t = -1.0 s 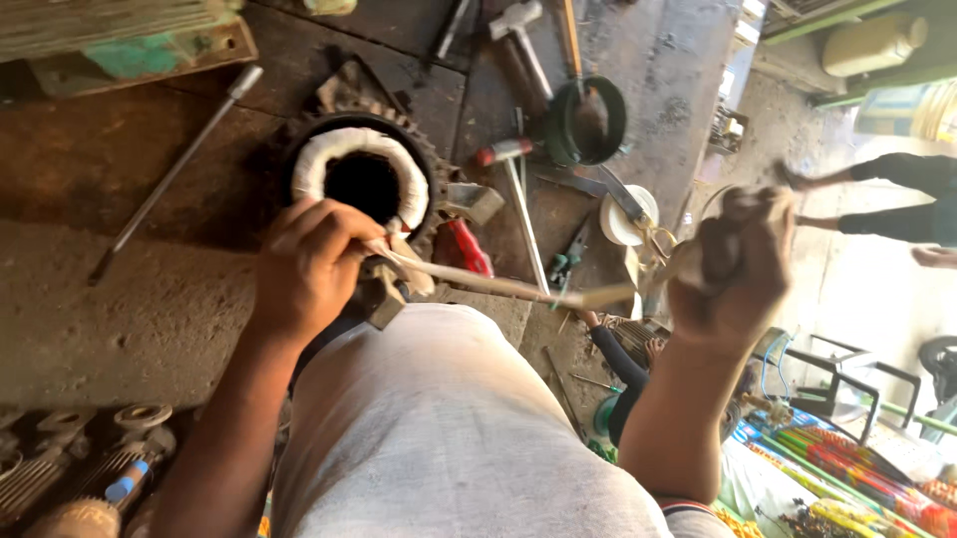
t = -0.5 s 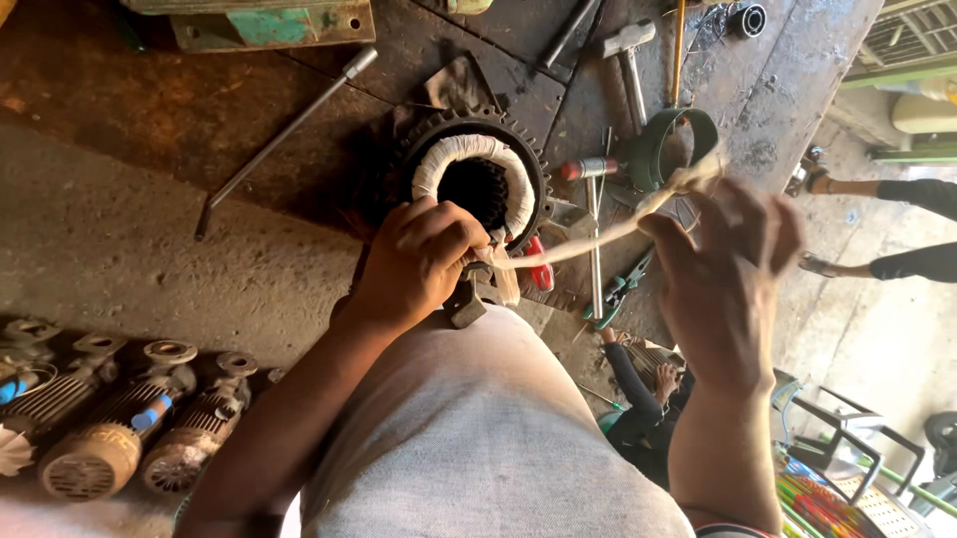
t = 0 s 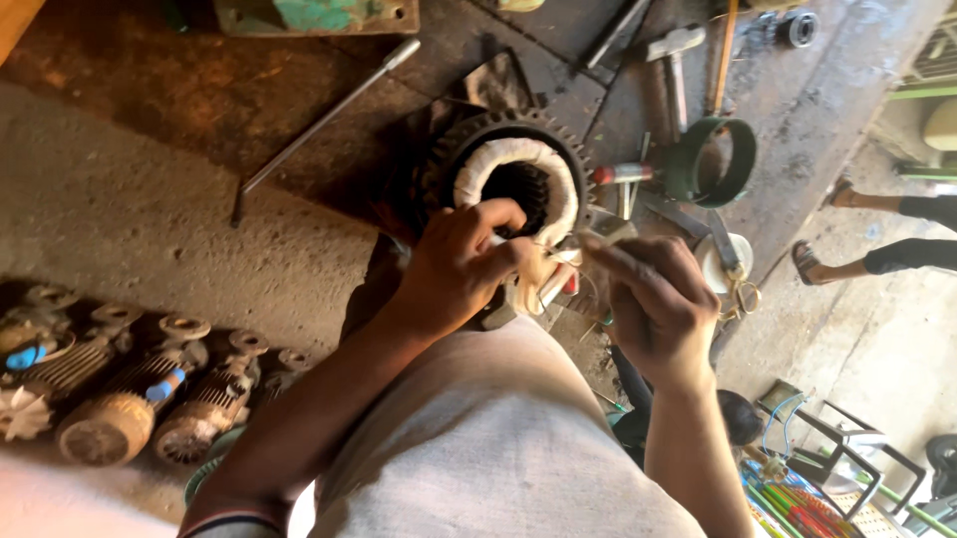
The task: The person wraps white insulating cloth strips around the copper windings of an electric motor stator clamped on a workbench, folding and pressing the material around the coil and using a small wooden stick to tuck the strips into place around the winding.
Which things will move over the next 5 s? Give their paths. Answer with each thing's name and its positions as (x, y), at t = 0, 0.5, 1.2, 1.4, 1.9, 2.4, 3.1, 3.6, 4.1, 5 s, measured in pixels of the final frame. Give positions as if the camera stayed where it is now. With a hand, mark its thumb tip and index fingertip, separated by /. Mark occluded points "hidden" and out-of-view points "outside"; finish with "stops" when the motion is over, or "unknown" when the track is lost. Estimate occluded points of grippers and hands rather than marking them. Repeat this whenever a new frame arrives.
white cloth strip: (541, 276) (536, 273) (525, 285) (524, 283) (536, 281) (535, 272) (527, 254) (513, 264) (506, 262) (556, 247)
left hand: (513, 246)/(527, 246) (524, 253)/(527, 246) (509, 244)/(515, 246) (514, 245)/(514, 245) (501, 240)/(514, 243) (529, 250)/(528, 241) (513, 264)/(505, 270) (516, 268)/(512, 267) (509, 269)/(505, 270) (536, 250)/(519, 236)
right hand: (619, 264)/(594, 240) (596, 273)/(602, 266) (528, 260)/(530, 238) (529, 263)/(535, 248) (623, 268)/(618, 252) (585, 246)/(592, 235) (584, 239)/(569, 215) (539, 240)/(523, 212) (541, 241)/(537, 246) (572, 276)/(588, 269)

